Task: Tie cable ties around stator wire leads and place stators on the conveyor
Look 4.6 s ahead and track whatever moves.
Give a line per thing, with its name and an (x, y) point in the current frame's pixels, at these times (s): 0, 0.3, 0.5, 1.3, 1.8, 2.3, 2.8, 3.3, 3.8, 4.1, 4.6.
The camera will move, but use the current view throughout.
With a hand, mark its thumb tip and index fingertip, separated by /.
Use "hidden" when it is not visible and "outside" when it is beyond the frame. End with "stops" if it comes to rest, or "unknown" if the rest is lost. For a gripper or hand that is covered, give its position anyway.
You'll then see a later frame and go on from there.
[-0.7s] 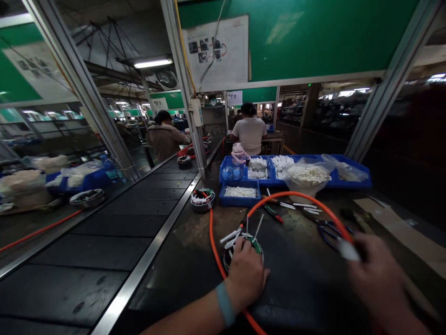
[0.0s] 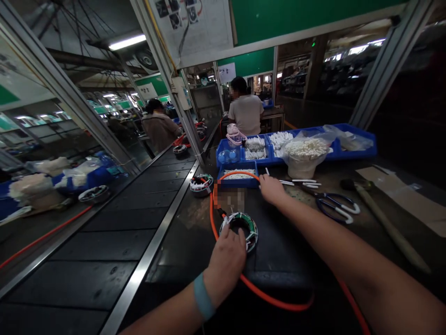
orange power cable: (254, 177) (264, 170) (270, 168) (262, 177) (241, 188) (252, 189) stops
left hand: (240, 246)/(243, 234) (222, 234)/(233, 217) (210, 232)/(227, 218) (246, 257)/(243, 242) (244, 259)/(243, 236) (241, 258)/(241, 236) (241, 256)/(243, 238) (245, 258)/(242, 238) (242, 254)/(243, 239) (238, 250)/(242, 239) (244, 262)/(242, 235)
right hand: (261, 183)/(260, 178) (273, 197)/(263, 183) (278, 239)/(258, 221) (310, 243)/(301, 225) (250, 190)/(246, 185) (264, 264)/(248, 253) (261, 256)/(244, 247) (251, 251)/(242, 244) (249, 255)/(242, 247) (254, 255)/(243, 250) (244, 249)/(242, 252)

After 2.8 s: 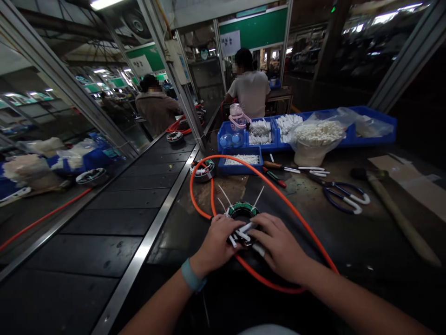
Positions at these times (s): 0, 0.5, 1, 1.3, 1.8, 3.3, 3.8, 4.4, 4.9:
left hand: (243, 244)/(246, 226) (247, 247)/(245, 226) (245, 242)/(246, 228) (240, 238)/(244, 227) (246, 249)/(244, 223) (246, 235)/(249, 226) (247, 251)/(246, 233) (242, 251)/(246, 233) (240, 243)/(246, 224)
right hand: (264, 244)/(246, 236) (253, 239)/(244, 232) (251, 243)/(244, 236) (256, 243)/(245, 238) (246, 238)/(244, 240) (261, 229)/(250, 230) (256, 231)/(251, 238) (253, 241)/(248, 244) (265, 245)/(249, 221)

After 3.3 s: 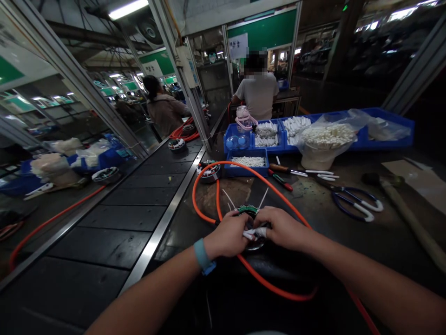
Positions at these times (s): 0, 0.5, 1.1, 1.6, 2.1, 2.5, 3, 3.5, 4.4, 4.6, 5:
white insulating sleeve: (299, 173) (299, 173) (299, 173) (299, 173) (299, 173) (299, 173) (296, 171) (295, 185) (251, 250) (250, 243) (252, 239)
left hand: (251, 237)/(254, 229) (252, 253)/(250, 235) (247, 253)/(251, 235) (245, 244)/(250, 226) (247, 239)/(254, 226) (253, 245)/(252, 240) (251, 242)/(257, 225) (253, 243)/(254, 227) (251, 251)/(253, 228) (252, 251)/(254, 228) (256, 246)/(255, 238)
right hand: (266, 232)/(255, 232) (261, 233)/(256, 240) (257, 243)/(253, 246) (269, 248)/(254, 223) (265, 260)/(253, 236) (256, 235)/(255, 237) (305, 172)/(300, 173) (303, 192)/(298, 187) (271, 263)/(250, 255) (263, 253)/(249, 249) (264, 237)/(256, 236)

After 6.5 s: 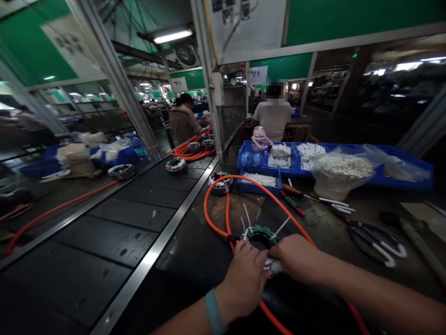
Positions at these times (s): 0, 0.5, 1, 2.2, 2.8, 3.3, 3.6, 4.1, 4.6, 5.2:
round stator with white sleeved leads: (261, 249) (259, 254) (259, 252) (268, 247) (269, 246) (267, 246) (266, 246) (267, 247) (267, 251) (265, 247)
left hand: (270, 274)/(270, 255) (282, 293)/(265, 264) (274, 279)/(261, 269) (276, 273)/(285, 253) (275, 270)/(279, 254) (274, 270)/(278, 252) (274, 270)/(278, 251) (275, 271)/(276, 250) (277, 278)/(276, 259) (272, 264)/(274, 269)
right hand: (279, 261)/(277, 265) (284, 262)/(276, 268) (259, 250)/(259, 252) (290, 248)/(287, 248) (296, 251)/(291, 255) (293, 248)/(286, 249) (286, 252)/(285, 257) (287, 266)/(279, 262) (287, 270)/(287, 268) (282, 261)/(278, 260)

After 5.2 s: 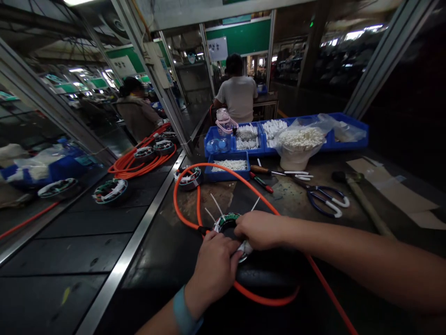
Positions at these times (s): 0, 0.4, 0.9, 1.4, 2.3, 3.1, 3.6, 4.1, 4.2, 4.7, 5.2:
round stator with white sleeved leads: (232, 237) (233, 238) (233, 240) (235, 238) (235, 240) (234, 240) (231, 245) (231, 247) (232, 249) (232, 247) (232, 241)
white cable tie: hidden hidden (284, 182) (271, 208) (248, 257) (251, 263) (250, 267) (251, 262) (250, 262) (249, 254) (248, 256)
left hand: (239, 252)/(242, 256) (238, 253)/(248, 240) (240, 256)/(247, 240) (241, 255)/(247, 239) (238, 254)/(243, 231) (239, 256)/(253, 249) (240, 262)/(249, 253) (241, 265)/(249, 254) (240, 265)/(249, 255) (240, 263)/(249, 254) (239, 257)/(251, 249)
right hand: (249, 247)/(245, 246) (306, 150)/(301, 149) (300, 198)/(293, 191) unknown

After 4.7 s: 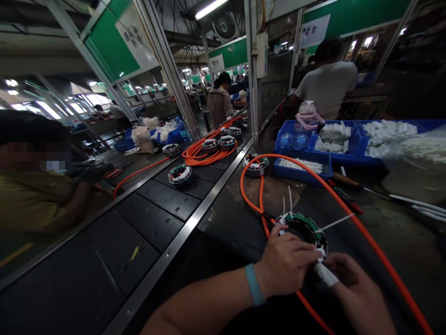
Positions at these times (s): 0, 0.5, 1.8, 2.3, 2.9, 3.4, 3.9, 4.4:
round stator with white sleeved leads: (302, 241) (306, 236) (308, 235) (308, 235) (307, 235) (305, 238) (298, 237) (296, 234)
white cable tie: (321, 259) (323, 260) (324, 267) (325, 268) (325, 269) (320, 260) (321, 248) hidden
left hand: (311, 261)/(323, 258) (312, 254)/(330, 254) (312, 254)/(333, 254) (312, 254)/(332, 256) (313, 254)/(332, 256) (313, 259)/(328, 258) (311, 266)/(301, 254) (310, 269)/(306, 253)
right hand: (321, 273)/(323, 266) (323, 271)/(331, 267) (328, 278)/(335, 274) (327, 280)/(334, 274) (330, 284)/(338, 279) (329, 273)/(323, 274) (318, 243)/(314, 248) (306, 237)/(306, 245)

